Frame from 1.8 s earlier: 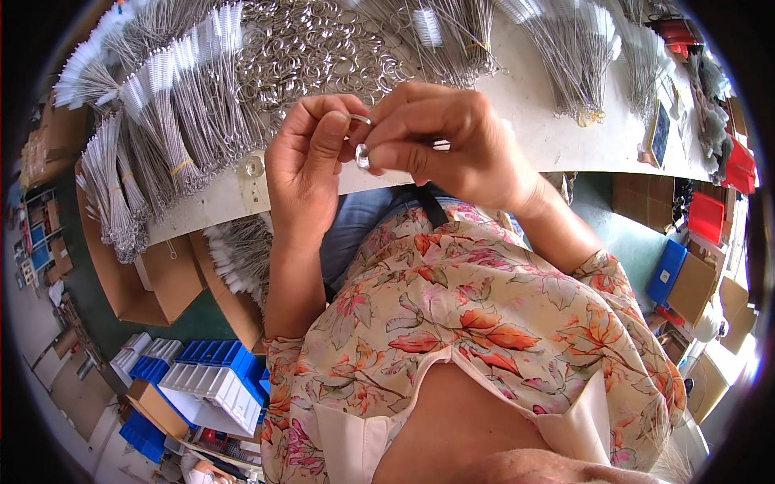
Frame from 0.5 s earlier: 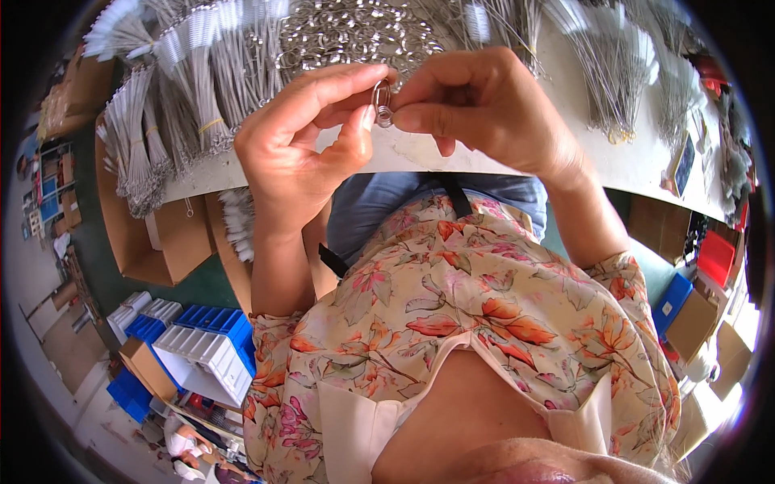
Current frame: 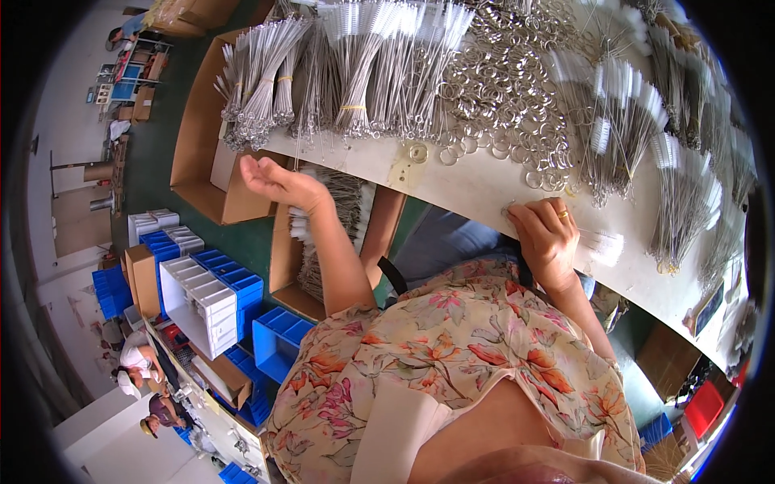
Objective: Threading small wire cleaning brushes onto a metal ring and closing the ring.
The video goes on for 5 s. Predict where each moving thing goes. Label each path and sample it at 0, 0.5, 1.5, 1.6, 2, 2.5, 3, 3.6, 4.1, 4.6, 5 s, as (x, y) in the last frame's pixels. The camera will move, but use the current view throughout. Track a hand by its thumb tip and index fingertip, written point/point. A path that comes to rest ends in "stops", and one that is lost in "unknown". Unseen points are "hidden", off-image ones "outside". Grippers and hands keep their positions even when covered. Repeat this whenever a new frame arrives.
metal ring: (510, 189) (506, 209) (504, 206) (504, 206) (504, 206) (504, 206) (504, 206) (504, 206) hidden hidden hidden
bunch of wire cleaning brushes: (581, 242) (581, 238) (568, 231) (568, 231) (568, 231) (568, 231) (568, 231) (568, 231) (568, 231) (565, 227) (563, 225)
bunch of wire cleaning brushes: hidden hidden (251, 7) outside (423, 46) (392, 25) (453, 112) (495, 148) (597, 143) (610, 236) (593, 293)
left hand: (263, 158)/(245, 157) (267, 140)/(238, 144) (274, 45)/(278, 45) (251, 25)/(258, 20) (441, 58)/(422, 55) (393, 29)/(391, 11) (461, 125)/(476, 110) (497, 102)/(515, 110) (641, 151)/(642, 143) (612, 256)/(639, 109) (581, 281)/(585, 263)
right hand: (519, 217)/(520, 213) (518, 213)/(520, 207) (619, 116)/(615, 109) (609, 97)/(600, 92) (586, 100)/(587, 96) (708, 181)/(707, 183) unknown

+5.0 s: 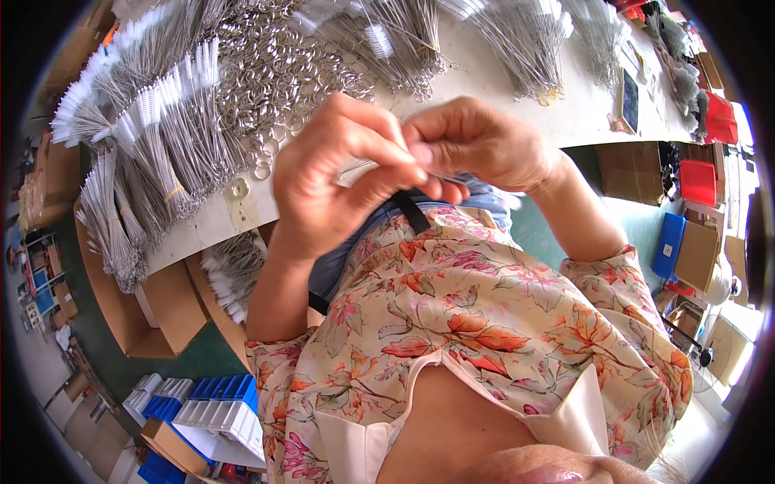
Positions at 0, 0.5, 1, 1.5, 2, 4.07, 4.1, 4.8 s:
metal ring: hidden (328, 164) (318, 161) (327, 143) (322, 118) hidden hidden hidden
bunch of wire cleaning brushes: (417, 140) (416, 140) (347, 166) (358, 167) (330, 173) hidden hidden hidden
bunch of wire cleaning brushes: (448, 179) (549, 128) (407, 164) (397, 171) (383, 155) hidden hidden hidden
left hand: (420, 180)/(406, 160) (333, 169)/(319, 167) (309, 163)/(320, 146) (331, 158)/(328, 118) (310, 129)/(312, 91) (297, 261)/(290, 257) (308, 253)/(301, 246) (146, 58)/(138, 63)
right hand: (411, 155)/(405, 177) (499, 120)/(486, 114) (368, 168)/(360, 167) (369, 147)/(364, 162) (344, 135)/(341, 129) (392, 2)/(381, 3) outside outside

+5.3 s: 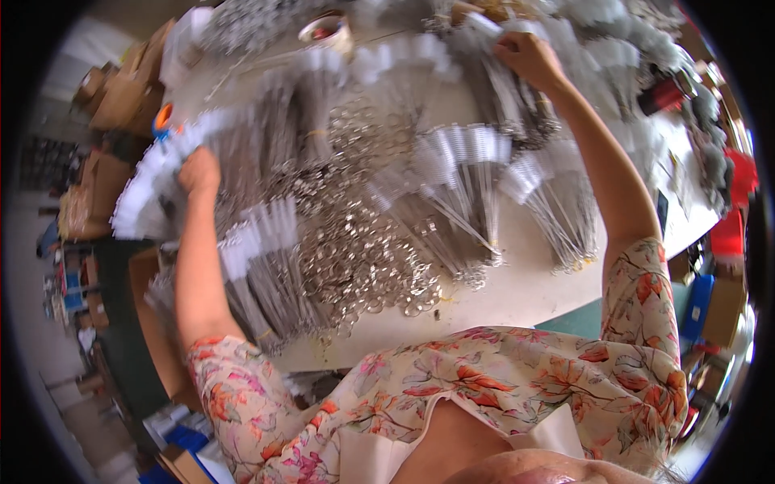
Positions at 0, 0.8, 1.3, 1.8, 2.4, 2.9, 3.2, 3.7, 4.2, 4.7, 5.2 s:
bunch of wire cleaning brushes: (494, 34) (554, 34) (579, 37) outside (441, 291) (439, 319) (446, 347) (473, 372) (581, 278) (464, 303) (416, 302)
metal ring: hidden hidden hidden hidden hidden hidden hidden hidden hidden (354, 244) (376, 284)
left hand: (204, 155)/(204, 158) (216, 117)/(219, 118) (202, 236)/(218, 225) (303, 235)/(327, 226) (429, 275)/(424, 276) (447, 364)/(404, 263) (356, 383)/(290, 285) (441, 372)/(434, 364) (420, 268)/(420, 261) (362, 245)/(358, 243) (369, 280)/(369, 270)
right hand: (498, 47)/(500, 46) (569, 12)/(568, 20) (571, 41)/(579, 38) (574, 16)/(564, 12) (453, 200)/(426, 209) (413, 303)/(408, 303) (410, 342)/(406, 340) (438, 371)/(441, 372) (522, 284)/(520, 285) (432, 299)/(430, 293) (388, 306)/(387, 294)

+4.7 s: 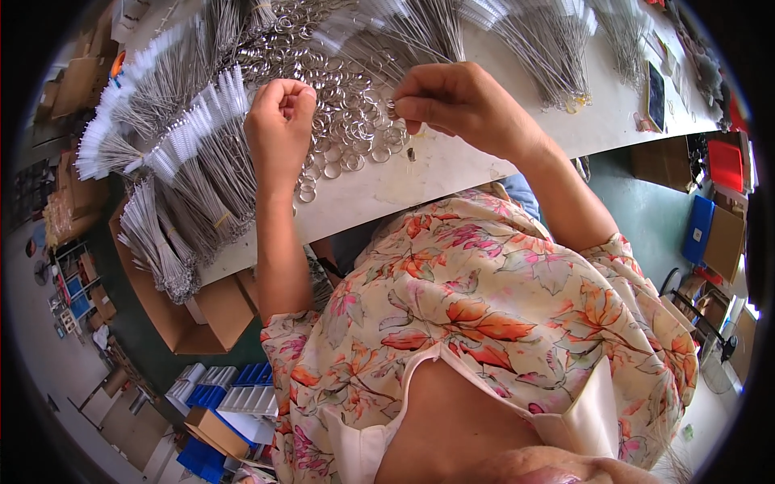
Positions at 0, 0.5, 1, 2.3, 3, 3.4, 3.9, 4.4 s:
bunch of wire cleaning brushes: (448, 115) (379, 108) (395, 142) (362, 131) (381, 141) (391, 147) (381, 144) (454, 151)
metal ring: (303, 92) (322, 102) (337, 131) (321, 135) (330, 130) (332, 127) (332, 133) (369, 190)
left hand: (312, 91)/(308, 91) (310, 93)/(312, 89) (328, 121)/(323, 100) (317, 146)/(303, 109) (320, 143)/(313, 108) (326, 143)/(317, 105) (323, 142)/(318, 107) (237, 133)/(232, 130)
right hand: (402, 109)/(400, 111) (337, 113)/(339, 112) (355, 156)/(352, 147) (346, 126)/(338, 134) (356, 116)/(347, 128) (357, 109)/(346, 128) (358, 142)/(350, 141) (397, 184)/(384, 181)

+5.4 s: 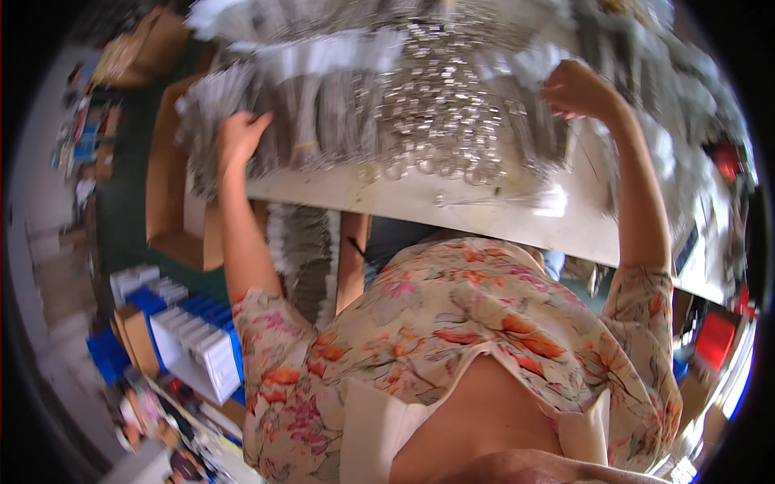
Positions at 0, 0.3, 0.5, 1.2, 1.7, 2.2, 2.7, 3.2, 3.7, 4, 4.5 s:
bunch of wire cleaning brushes: (511, 201) (511, 201) (511, 201) (511, 201) (511, 201) (511, 201) (496, 198) (483, 196) (471, 195) (457, 175) (480, 182)
metal ring: (440, 200) (440, 200) (440, 200) (440, 200) (440, 200) hidden hidden hidden (438, 187) (461, 171) (490, 176)
bunch of wire cleaning brushes: (572, 121) (647, 171) (643, 145) (694, 166) (654, 162) (495, 166) (535, 173) (549, 249) (549, 219) (531, 202) (532, 210)
left hand: (259, 111)/(250, 118) (246, 120)/(245, 128) (247, 111)/(243, 122) (206, 128)/(212, 124) (379, 43)/(400, 51) (547, 119)/(549, 107) (538, 204)/(530, 42) (522, 242)/(521, 221) (437, 184)/(432, 186) (451, 167)/(464, 160) (476, 173)/(498, 163)
right hand: (552, 94)/(563, 105) (634, 147)/(631, 158) (638, 145)/(635, 145) (690, 163)/(687, 163) (722, 154)/(714, 156) (594, 123)/(572, 106) (516, 164)/(506, 164) (531, 223)/(523, 234) (501, 212)/(500, 206) (484, 193)/(480, 186) (509, 191)/(496, 202)

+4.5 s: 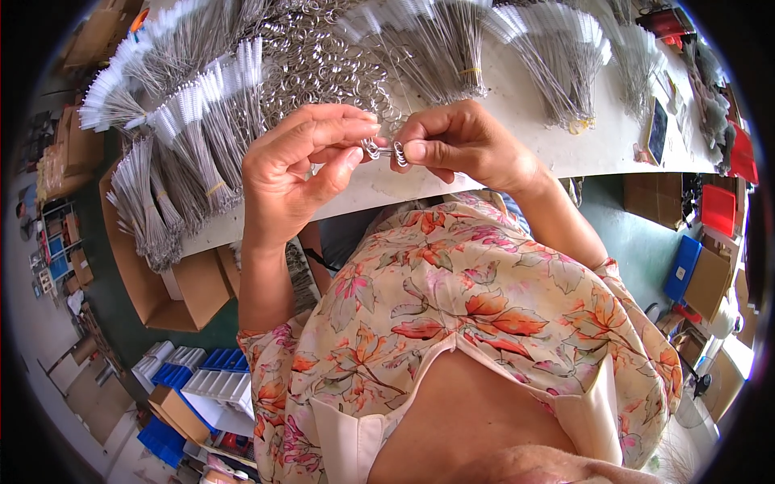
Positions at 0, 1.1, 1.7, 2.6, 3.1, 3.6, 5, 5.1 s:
bunch of wire cleaning brushes: (386, 150) (371, 152) (352, 136) (232, 216) (267, 269) hidden hidden hidden
metal ring: (368, 148) (344, 98) (331, 113) (215, 266) hidden hidden hidden hidden
bunch of wire cleaning brushes: (442, 160) (393, 143) (373, 143) (219, 250) (265, 272) hidden hidden hidden
left hand: (357, 150)/(370, 130) (326, 106)/(336, 67) (312, 107)/(323, 95) (203, 238)/(217, 231) (303, 254)/(299, 252) (256, 236)/(267, 230) (209, 30)/(206, 38) (216, 14)/(213, 19)
right hand: (403, 152)/(399, 167) (372, 118)/(369, 113) (369, 118)/(360, 122) (337, 159)/(330, 150) (369, 173)/(365, 166) (369, 126)/(366, 121) unknown

